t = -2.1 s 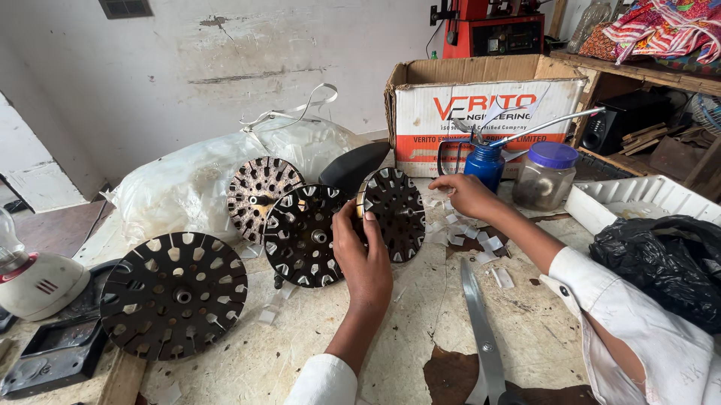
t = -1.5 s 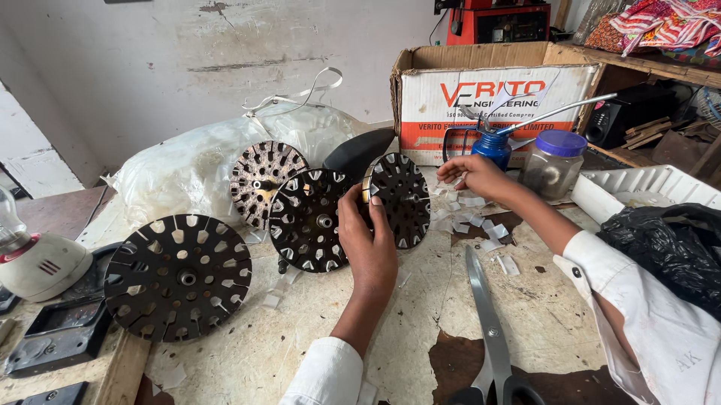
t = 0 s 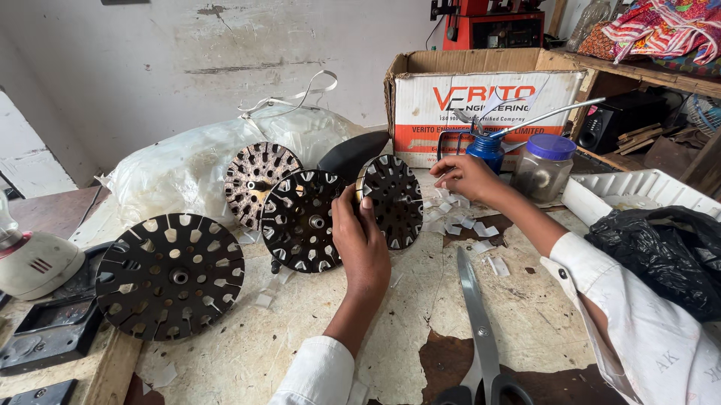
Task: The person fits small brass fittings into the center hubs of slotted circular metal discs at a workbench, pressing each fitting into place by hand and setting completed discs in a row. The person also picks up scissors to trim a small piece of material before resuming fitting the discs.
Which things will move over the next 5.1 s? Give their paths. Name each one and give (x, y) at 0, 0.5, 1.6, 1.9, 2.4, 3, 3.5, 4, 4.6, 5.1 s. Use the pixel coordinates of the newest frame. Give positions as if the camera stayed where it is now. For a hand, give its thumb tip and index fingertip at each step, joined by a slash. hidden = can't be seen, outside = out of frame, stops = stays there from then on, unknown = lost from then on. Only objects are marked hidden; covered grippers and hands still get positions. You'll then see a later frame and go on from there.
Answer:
black slotted disc with white inserts: (391, 201) (394, 202) (401, 203) (402, 209) (399, 220) (398, 207) (397, 205) (396, 208) (399, 210) (393, 202)
small white insulation piece: hidden (441, 193) (385, 178) (378, 181) (371, 198) (374, 197) (373, 197) (372, 200) (375, 199) hidden
left hand: (364, 196)/(357, 183) (367, 196)/(360, 186) (377, 209)/(367, 176) (369, 194)/(369, 176) (362, 194)/(365, 197) (366, 200)/(368, 190) (366, 198)/(372, 197) (366, 201)/(369, 200) (370, 199)/(371, 199) (386, 200)/(368, 211)
right hand: (439, 185)/(427, 174) (439, 199)/(435, 187) (389, 180)/(379, 170) (383, 189)/(377, 174) (377, 211)/(363, 192) (387, 195)/(384, 188) (388, 196)/(383, 188) (383, 198)/(379, 192) (385, 200)/(381, 190) (385, 225)/(355, 175)

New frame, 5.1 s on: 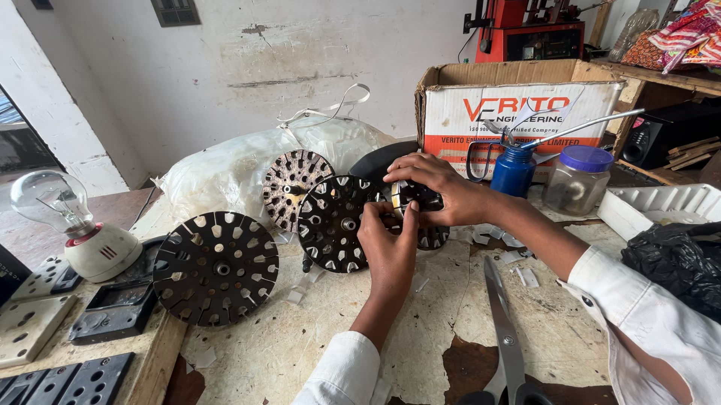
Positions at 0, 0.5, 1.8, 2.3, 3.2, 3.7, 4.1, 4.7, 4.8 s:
left hand: (414, 204)/(396, 214) (410, 203)/(385, 195) (391, 204)/(397, 207) (390, 204)/(402, 201) (397, 200)/(399, 205) (406, 205)/(398, 203) (411, 210)/(395, 203) (404, 204)/(397, 200) (400, 204)/(394, 198)
right hand: (412, 229)/(385, 180) (406, 236)/(387, 184) (396, 228)/(388, 180) (412, 210)/(391, 175) (410, 203)/(389, 173) (411, 204)/(389, 173) (418, 204)/(390, 173) (416, 198)/(395, 165) (415, 193)/(400, 159)

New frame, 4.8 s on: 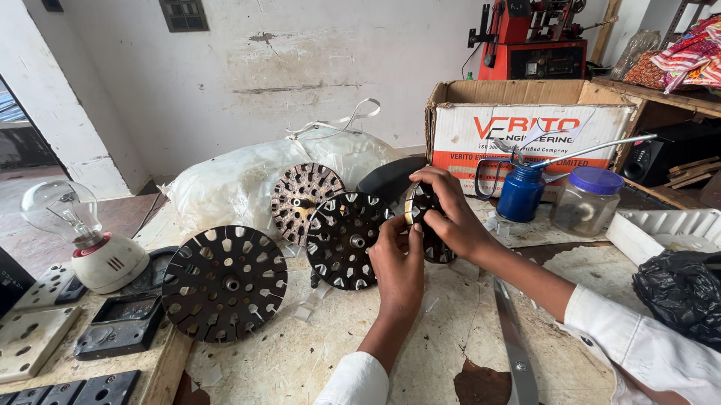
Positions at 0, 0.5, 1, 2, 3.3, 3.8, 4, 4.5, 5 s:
black slotted disc with white inserts: (429, 217) (424, 219) (438, 205) (444, 214) stops
black slotted disc with white inserts: (349, 240) (349, 240) (349, 240) (357, 245) (375, 235) (378, 234) (380, 233) (382, 233) (387, 231)
brown slotted metal disc: (306, 202) (306, 202) (306, 202) (306, 202) (305, 206) (308, 205) (313, 203) (324, 208) (330, 210)
left hand: (416, 225)/(409, 218) (414, 232)/(407, 216) (445, 253)/(444, 235) (276, 205)/(312, 195) (301, 221)/(280, 216) (292, 226)/(268, 224) (295, 224)/(296, 225) (296, 215)/(298, 214) (291, 213)/(301, 215)
right hand: (430, 214)/(416, 179) (428, 207)/(420, 174) (439, 194)/(450, 163) (375, 243)/(383, 198) (393, 251)/(392, 249) (409, 233)/(424, 249) (414, 228)/(430, 246) (399, 259)/(409, 237) (383, 280)/(391, 223)

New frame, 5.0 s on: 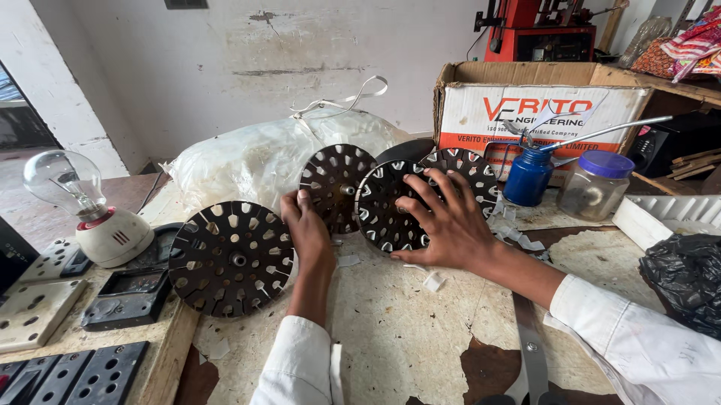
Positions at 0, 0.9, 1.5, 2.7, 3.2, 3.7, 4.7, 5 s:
black slotted disc with white inserts: (398, 207) (432, 176) stops
brown slotted metal disc: (338, 188) (358, 206) (359, 200) (356, 206) (355, 207) (350, 205) stops
small white insulation piece: (433, 282) (433, 282) (434, 282) (353, 180) (344, 188) (344, 187) (327, 165) (331, 168)
left hand: (299, 189)/(308, 191) (317, 184)/(323, 193) (319, 185)/(326, 196) (331, 185)/(333, 186) (335, 188)/(335, 189) (322, 185)/(316, 175) (309, 183)/(326, 168) (308, 186)/(322, 171)
right hand: (392, 257)/(401, 200) (411, 244)/(428, 242) (437, 276)/(433, 266) (358, 176)/(353, 172) (357, 200)/(341, 177) (346, 189)/(350, 181) (325, 165)/(328, 160) (329, 181)/(336, 161)

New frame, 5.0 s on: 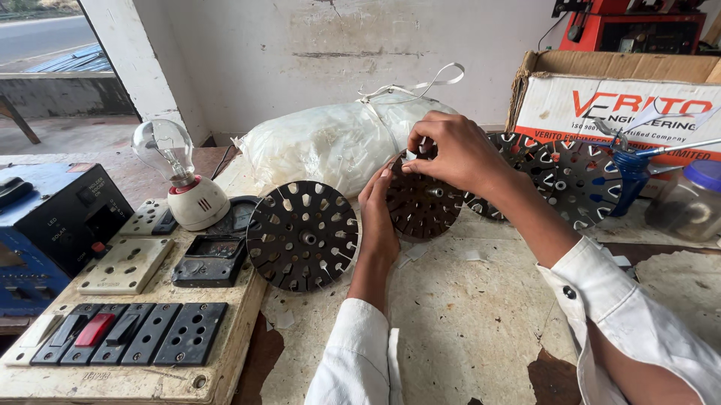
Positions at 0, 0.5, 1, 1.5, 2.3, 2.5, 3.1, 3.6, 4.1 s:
right hand: (409, 169)/(419, 150) (403, 162)/(403, 155) (404, 157)/(402, 150) (400, 161)/(406, 152) (405, 171)/(399, 143) (407, 156)/(399, 151) (405, 154)/(401, 153) (406, 154)/(403, 152) (411, 161)/(401, 153)

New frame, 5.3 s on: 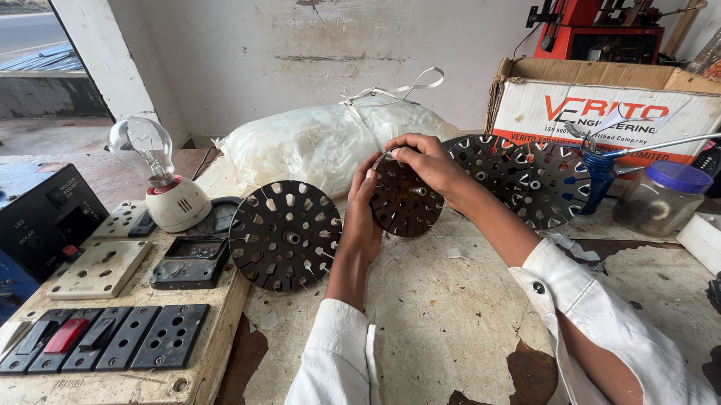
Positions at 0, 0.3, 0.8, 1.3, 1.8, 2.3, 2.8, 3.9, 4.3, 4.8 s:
black-handled scissors: (559, 388) (559, 388) (559, 388) (559, 388) (559, 388) (592, 342) (594, 346) (437, 141) (497, 135) (496, 154)
left hand: (370, 172)/(380, 155) (372, 171)/(382, 155) (377, 167)/(370, 148) (592, 229)/(569, 193) (623, 260)/(609, 240) (555, 329)/(577, 287) (540, 326)/(532, 291) (371, 152)/(386, 162) (361, 176)/(340, 136) (362, 170)/(366, 155)
right hand: (396, 153)/(386, 151) (396, 154)/(388, 153) (410, 162)/(397, 143) (511, 92)/(502, 86) (560, 84)/(560, 80) (587, 88)/(587, 82) (586, 88)/(585, 83) (397, 208)/(371, 181) (415, 132)/(403, 132) (404, 160)/(399, 149)

